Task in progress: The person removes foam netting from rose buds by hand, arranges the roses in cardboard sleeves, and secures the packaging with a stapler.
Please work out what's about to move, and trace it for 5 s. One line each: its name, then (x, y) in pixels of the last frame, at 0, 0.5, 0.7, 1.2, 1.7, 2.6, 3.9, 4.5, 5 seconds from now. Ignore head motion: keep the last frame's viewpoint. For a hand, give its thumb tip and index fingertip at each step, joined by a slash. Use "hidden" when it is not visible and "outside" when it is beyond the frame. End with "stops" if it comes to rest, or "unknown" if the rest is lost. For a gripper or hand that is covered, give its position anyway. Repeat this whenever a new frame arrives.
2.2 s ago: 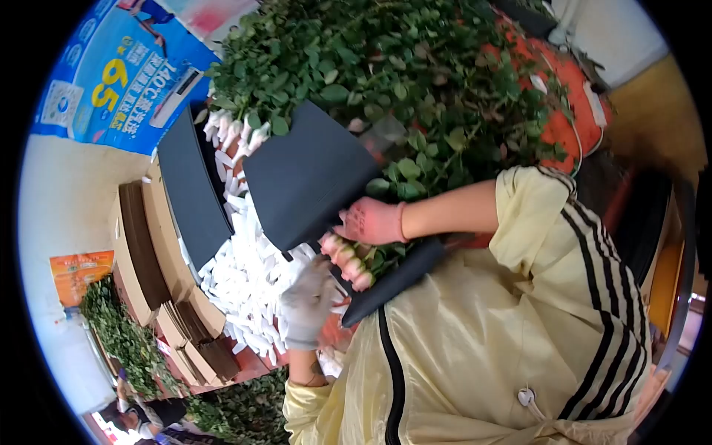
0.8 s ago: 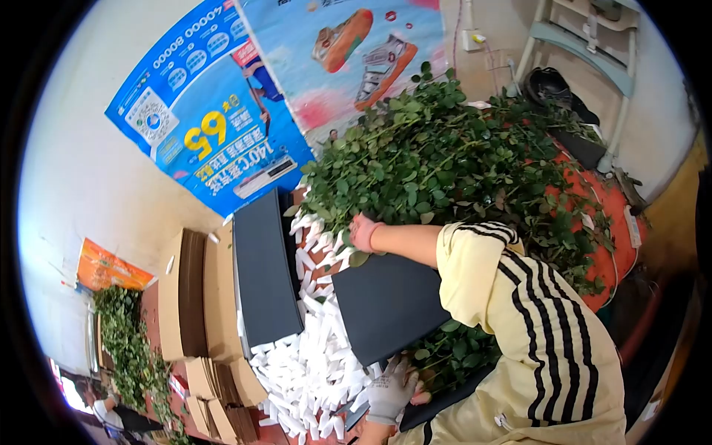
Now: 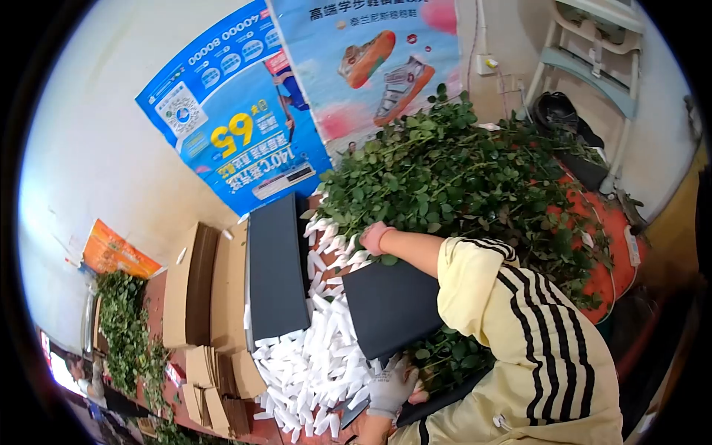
pink rose with leafy stem: hidden (562, 84) (557, 139) (439, 344) (436, 333) (427, 351) stops
pink rose with leafy stem: hidden hidden hidden hidden hidden (361, 219) (465, 348) (545, 268) (436, 343)
white foam net: hidden (593, 36) (601, 119) (412, 366) (411, 348) hidden hidden hidden hidden
white foam net: hidden hidden hidden hidden hidden hidden (428, 379) (375, 391) hidden
left hand: (416, 370)/(407, 353) (396, 373)/(389, 354) (411, 383)/(382, 339) (405, 379)/(395, 364) (398, 384)/(394, 373) (378, 385)/(376, 376) (408, 403)/(404, 390) (359, 389)/(351, 374) (425, 386)/(408, 362)
right hand: (374, 246)/(368, 240) (568, 60)/(560, 50) (581, 168)/(571, 141) (441, 345)/(424, 339) (456, 329)/(453, 326) (354, 231)/(351, 230) (464, 361)/(446, 352) (540, 293)/(540, 284) (446, 342)/(427, 336)

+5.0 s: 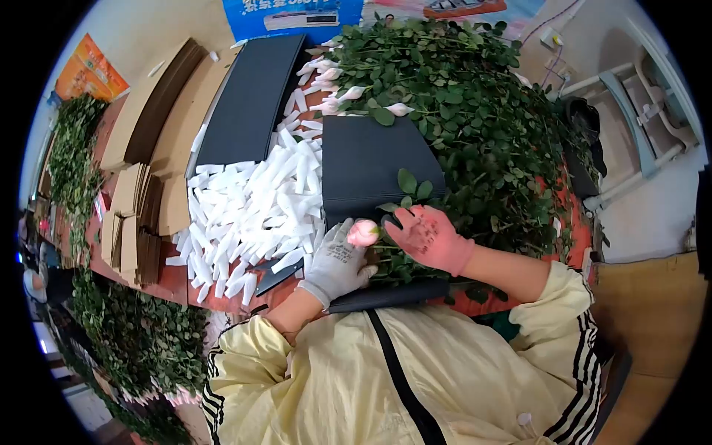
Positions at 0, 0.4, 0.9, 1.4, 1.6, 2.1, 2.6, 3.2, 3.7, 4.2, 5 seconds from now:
pink rose with leafy stem: (395, 228) (376, 220) (380, 223) (378, 218) (378, 218) (378, 218) (378, 218) (378, 218) (378, 218) (377, 219) (391, 220)
left hand: (371, 269)/(362, 234) (371, 274)/(366, 242) (373, 275)/(364, 243) (343, 250)/(353, 241) (352, 258)/(355, 250) (346, 278)/(355, 265) (344, 279)/(354, 267) (347, 268)/(352, 247) (345, 271)/(352, 249) (359, 258)/(357, 237) (345, 245)/(354, 234)
right hand: (417, 225)/(400, 209) (377, 234)/(360, 221) (377, 231)/(365, 222) (391, 267)/(389, 255) (384, 278)/(388, 264) (384, 256)/(387, 247) (374, 260)/(375, 247) (376, 249)/(376, 234) (381, 242)/(379, 233) (382, 237)/(377, 231) (426, 144)/(428, 123)

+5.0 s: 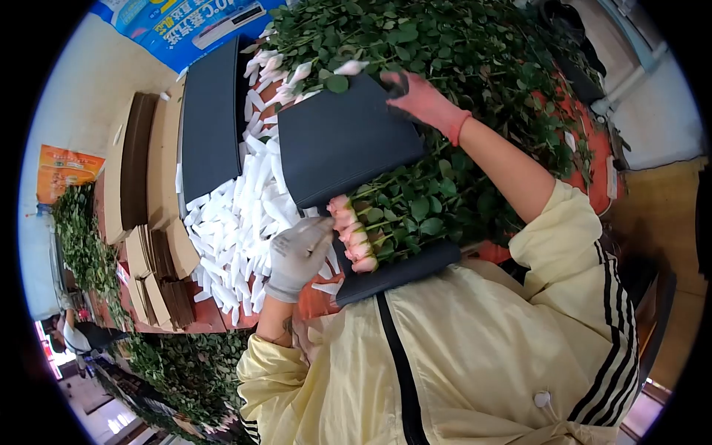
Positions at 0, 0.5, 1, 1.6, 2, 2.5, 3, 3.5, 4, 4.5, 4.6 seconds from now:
black corrugated wrapping sheet: (350, 150) (379, 249) (369, 210) (383, 206) (385, 213) (372, 206) (369, 218) (370, 211) (372, 202) (380, 202) (380, 202)
small brown cardboard piece: hidden hidden hidden hidden (151, 251) (365, 251) (383, 228) (367, 229) (363, 229) stops
left hand: (332, 238)/(338, 223) (307, 280)/(291, 255) (342, 314)/(352, 281) (190, 252)/(171, 255) (166, 256)/(145, 258) (327, 281)/(368, 247) (382, 283)/(384, 273) (381, 281)/(380, 272) (384, 283)/(382, 269) (368, 292)/(384, 261) (364, 288)/(384, 256)
right hand: (387, 98)/(382, 74) (518, 163)/(469, 180) (378, 251)/(353, 230) (371, 265)/(354, 240) (372, 267)/(357, 239) (389, 257)/(351, 231) (388, 223)/(380, 218) (377, 222)/(383, 216) (379, 230)/(391, 221) (371, 65)/(368, 59) (373, 63)/(370, 60)

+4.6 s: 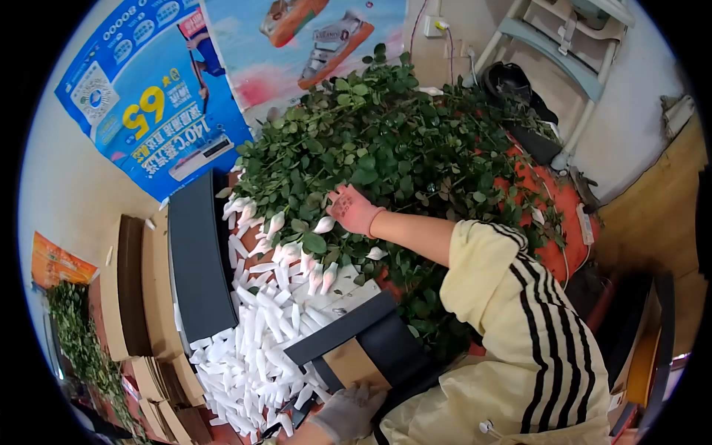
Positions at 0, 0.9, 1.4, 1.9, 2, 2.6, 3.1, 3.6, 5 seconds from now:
bunch of roses in foam nets: (347, 258) (332, 245) (319, 193) (333, 189) (343, 182) (412, 187) (565, 91) (586, 83) (631, 31)
left hand: (367, 418)/(380, 391) (269, 258)/(268, 255) (281, 285)/(288, 273) (317, 233)/(318, 204) (321, 236)/(317, 199) (283, 180)/(273, 140) (383, 188)/(341, 148) (325, 156)/(327, 138) (251, 398)/(242, 379)
right hand: (340, 209)/(337, 205) (333, 236)/(308, 225) (320, 188)/(305, 173) (342, 206)/(320, 166) (344, 202)/(327, 162) (404, 195)/(393, 153) (593, 89)/(585, 71) (624, 88)/(620, 73) unknown

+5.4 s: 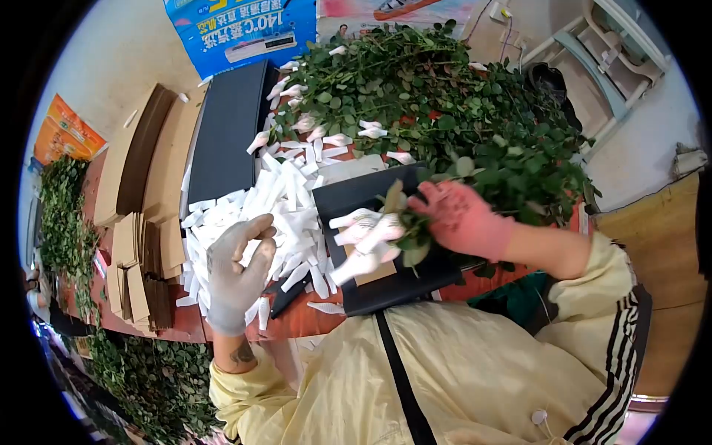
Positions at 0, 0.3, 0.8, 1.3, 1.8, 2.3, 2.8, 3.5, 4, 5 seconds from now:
bunch of roses in foam nets: (445, 211) (415, 232) (407, 229) (400, 230) (395, 228) stops
white foam net: hidden hidden (365, 265) (365, 265) (363, 268) (370, 279) (367, 275) (366, 276) (363, 276) hidden
left hand: (271, 243)/(270, 223) (360, 274)/(361, 251) (352, 254)/(359, 236) (328, 275)/(331, 268) (340, 270)/(341, 270) (351, 262)/(344, 267) (350, 270)/(345, 277) (357, 282)/(349, 282) (315, 293)/(310, 296) (390, 298)/(377, 282)
right hand: (436, 211)/(418, 189) (430, 258)/(416, 207) (417, 266)/(404, 246) (400, 264)/(393, 253) (401, 270)/(380, 254) (404, 271)/(384, 264) (403, 279)/(383, 264) (396, 281)/(377, 262) (398, 273)/(383, 260) (395, 267)/(382, 253)

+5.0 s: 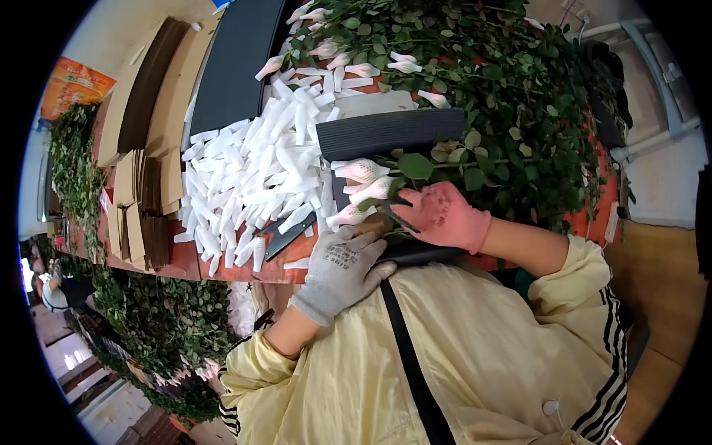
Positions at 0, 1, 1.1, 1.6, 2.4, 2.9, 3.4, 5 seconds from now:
bunch of roses in foam nets: (417, 178) (427, 175) (426, 179) (426, 179) (426, 179) (426, 179) (425, 172) (442, 193)
white foam net: (350, 215) (364, 222) (363, 222) (367, 223) (365, 224) (272, 247) hidden hidden
left hand: (392, 267)/(381, 244) (392, 268)/(380, 244) (392, 268)/(380, 246) (384, 269)/(378, 245) (355, 234)/(350, 222) (297, 220)/(297, 208) (376, 250)/(368, 230) (390, 274)/(373, 228)
right hand: (406, 228)/(394, 209) (407, 225)/(399, 215) (405, 220)/(394, 210) (408, 223)/(391, 209) (402, 222)/(395, 212) (398, 219)/(395, 212) (412, 209)/(399, 182) (467, 194)/(453, 162)

